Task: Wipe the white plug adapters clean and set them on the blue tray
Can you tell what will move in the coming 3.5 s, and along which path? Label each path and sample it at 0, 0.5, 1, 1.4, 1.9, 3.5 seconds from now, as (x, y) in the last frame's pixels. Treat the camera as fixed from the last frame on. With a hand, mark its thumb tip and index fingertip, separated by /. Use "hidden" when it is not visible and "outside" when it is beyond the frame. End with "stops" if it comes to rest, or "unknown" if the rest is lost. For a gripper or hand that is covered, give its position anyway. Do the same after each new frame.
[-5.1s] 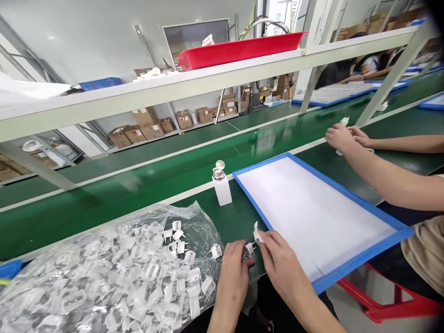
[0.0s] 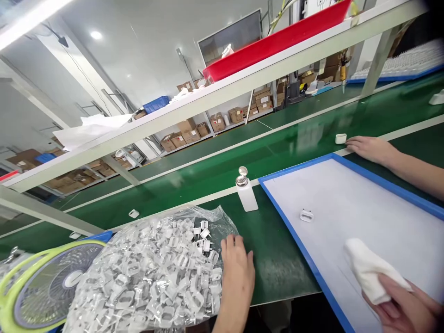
white wiping cloth: hidden (314, 259) (286, 261) (276, 260) (277, 264) hidden
white plug adapter: hidden hidden (271, 262) (267, 261) (268, 263) (266, 277)
left hand: (245, 252)/(247, 242) (251, 268)/(278, 264) (268, 270)/(272, 260) (261, 270)/(273, 259) (260, 269)/(270, 254) (270, 282)/(275, 266)

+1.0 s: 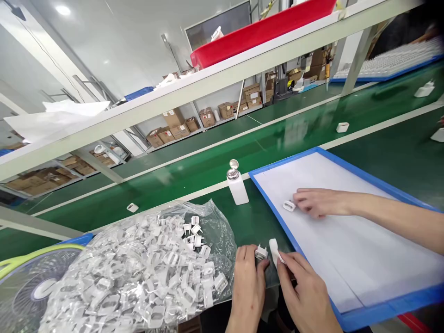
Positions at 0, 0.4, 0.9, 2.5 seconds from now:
white wiping cloth: (275, 251) (265, 251) (266, 254) hidden
white plug adapter: (261, 253) (257, 253) (258, 254) (257, 269)
left hand: (258, 261)/(262, 251) (251, 261)/(263, 250) (250, 261)/(260, 245) (261, 273)/(265, 257)
right hand: (280, 262)/(271, 256) (271, 272)/(257, 255) (267, 271)/(254, 258) unknown

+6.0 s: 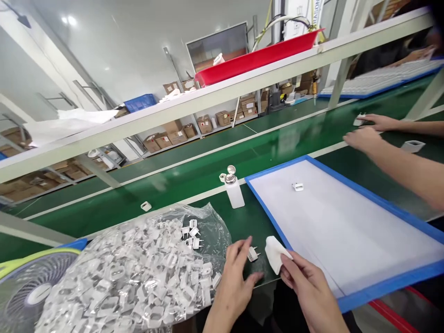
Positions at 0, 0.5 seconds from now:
white wiping cloth: (276, 253) (258, 257)
left hand: (254, 272)/(254, 243) (242, 258)/(253, 246)
right hand: (281, 254)/(276, 262) (260, 270)/(247, 259)

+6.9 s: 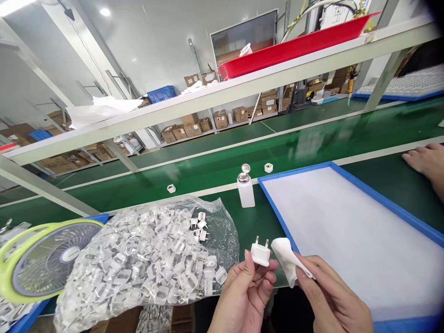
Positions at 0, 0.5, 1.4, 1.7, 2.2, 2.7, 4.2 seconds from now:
white wiping cloth: (287, 258) (326, 254) (300, 211) (278, 180) (277, 173) (266, 175) (244, 174)
white plug adapter: (260, 253) (303, 222) hidden hidden hidden hidden hidden
left hand: (255, 248)/(267, 258) (304, 230)/(302, 215) unknown
right hand: (297, 277)/(286, 259) (337, 256)/(326, 264) (310, 204)/(297, 207) (280, 178)/(277, 179) (278, 171)/(278, 172) (266, 172)/(266, 174) (244, 178)/(243, 171)

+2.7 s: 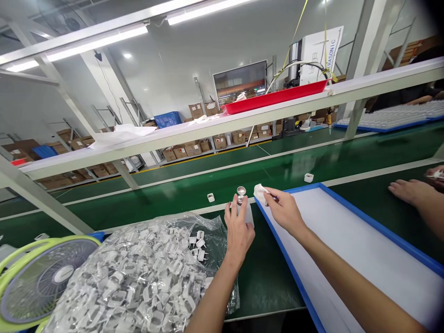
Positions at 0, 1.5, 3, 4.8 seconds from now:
white wiping cloth: (261, 193) (242, 192) (276, 211) (263, 212)
white dispenser bottle with metal cap: (244, 208) (244, 213) (256, 205) (242, 204)
left hand: (243, 226)/(246, 198) (242, 231)/(247, 200) (245, 215)/(249, 200) (252, 219)/(234, 201)
right hand: (261, 191)/(261, 192) (242, 196)/(241, 190) (281, 204)/(277, 198) (270, 210)/(266, 206)

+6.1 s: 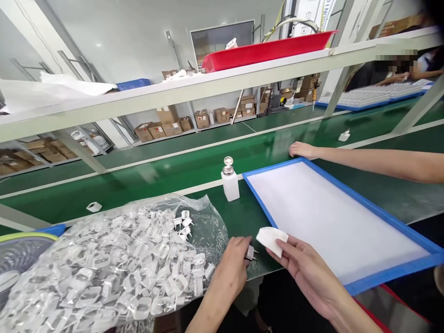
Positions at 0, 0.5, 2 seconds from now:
white wiping cloth: (271, 240) (252, 250) (250, 249)
left hand: (244, 265)/(255, 241) (240, 258)/(254, 250) (236, 251)/(251, 245)
right hand: (275, 236)/(268, 231) (257, 261)/(244, 252) (254, 261)/(243, 255)

